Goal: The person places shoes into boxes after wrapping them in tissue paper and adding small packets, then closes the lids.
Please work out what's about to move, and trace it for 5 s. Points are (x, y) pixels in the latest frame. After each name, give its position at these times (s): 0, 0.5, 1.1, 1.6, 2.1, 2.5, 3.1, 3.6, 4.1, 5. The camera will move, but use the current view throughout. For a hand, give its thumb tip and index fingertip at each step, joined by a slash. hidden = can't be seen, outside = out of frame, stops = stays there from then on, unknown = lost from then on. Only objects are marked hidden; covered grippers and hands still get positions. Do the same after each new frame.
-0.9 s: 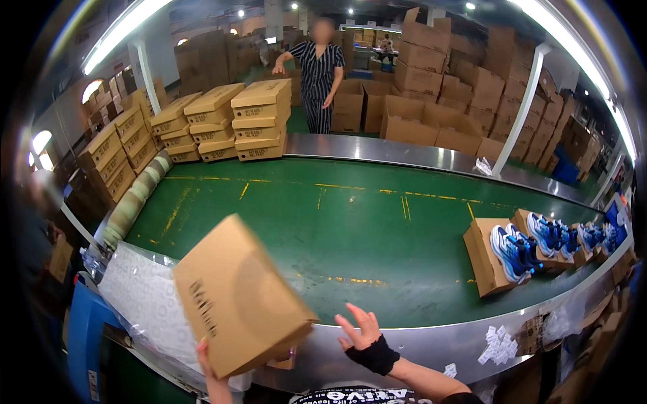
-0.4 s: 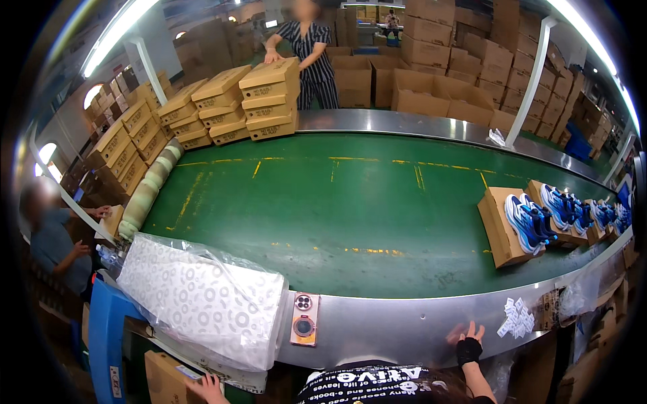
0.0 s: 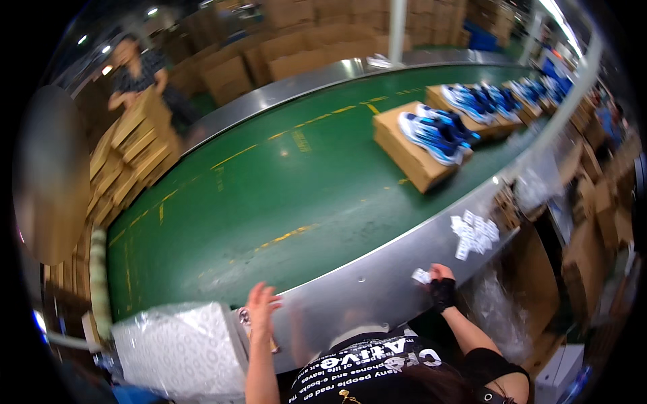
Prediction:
brown 361 kids shoebox: (417, 149) (417, 149) (417, 149) (417, 149) (404, 160) (340, 193) (339, 204) (338, 206) (321, 261) (321, 261)
blue and white sneaker: (430, 139) (430, 139) (403, 186) (377, 298) stops
blue and white sneaker: (448, 124) (448, 124) (399, 163) (357, 274) stops
small white packet: (423, 276) (370, 269) (320, 236) (348, 249) (358, 203) (304, 259) stops
white patterned tissue paper sheet: (177, 353) (177, 353) (177, 353) (177, 353) hidden hidden hidden hidden (265, 205) (350, 164)
left hand: (265, 294)/(263, 287) (374, 260)/(378, 267) (328, 227)/(333, 230) (356, 243)/(350, 249) (368, 201)/(365, 194) (300, 255)/(294, 249) (220, 351)/(212, 355) (177, 332)/(172, 330) (311, 211)/(295, 190) (291, 167)/(248, 170)
right hand: (432, 273)/(432, 267) (428, 201)/(430, 180) (434, 188)/(428, 168) (390, 220)/(389, 205) (424, 157)/(426, 131) (427, 186)/(433, 177) (324, 268)/(330, 265) (321, 273)/(323, 269) (348, 189)/(355, 182) (462, 194)/(461, 187)

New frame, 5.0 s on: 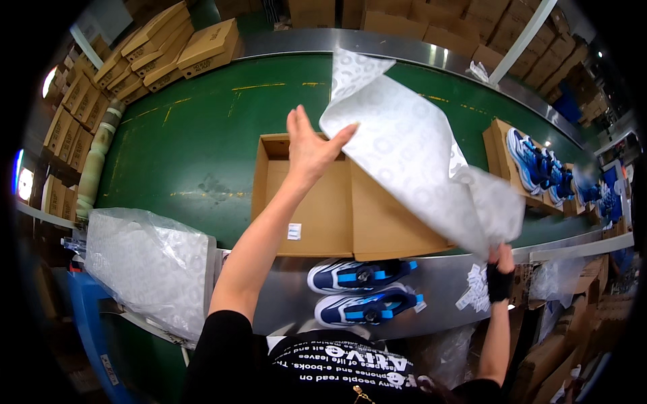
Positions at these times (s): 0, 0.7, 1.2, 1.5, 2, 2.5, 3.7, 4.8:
brown 361 kids shoebox: (344, 202) (344, 202) (344, 202) (344, 202) (344, 202) (344, 202) (322, 178) (224, 199)
blue and white sneaker: (366, 307) (366, 307) (348, 306) (309, 209) (286, 235) hidden hidden hidden
blue and white sneaker: (359, 275) (359, 275) (359, 275) (359, 275) (359, 275) (345, 265) (305, 180) hidden
white patterned tissue paper sheet: (414, 162) (362, 170) (346, 189) (364, 191) (369, 186) (356, 184) (351, 167) hidden
left hand: (352, 132)/(299, 109) (241, 166)/(240, 169) (242, 213)/(242, 210) (241, 223)/(240, 219) (267, 217)/(273, 201) (300, 220)/(297, 194) (293, 190)/(302, 200) (194, 211)/(216, 205)
right hand: (495, 251)/(499, 244) (477, 258)/(484, 249) (382, 324)/(385, 320) (337, 236)/(335, 240) (320, 195)/(326, 189) (361, 274)/(375, 258) (355, 239)/(366, 227) (309, 223)/(281, 194)

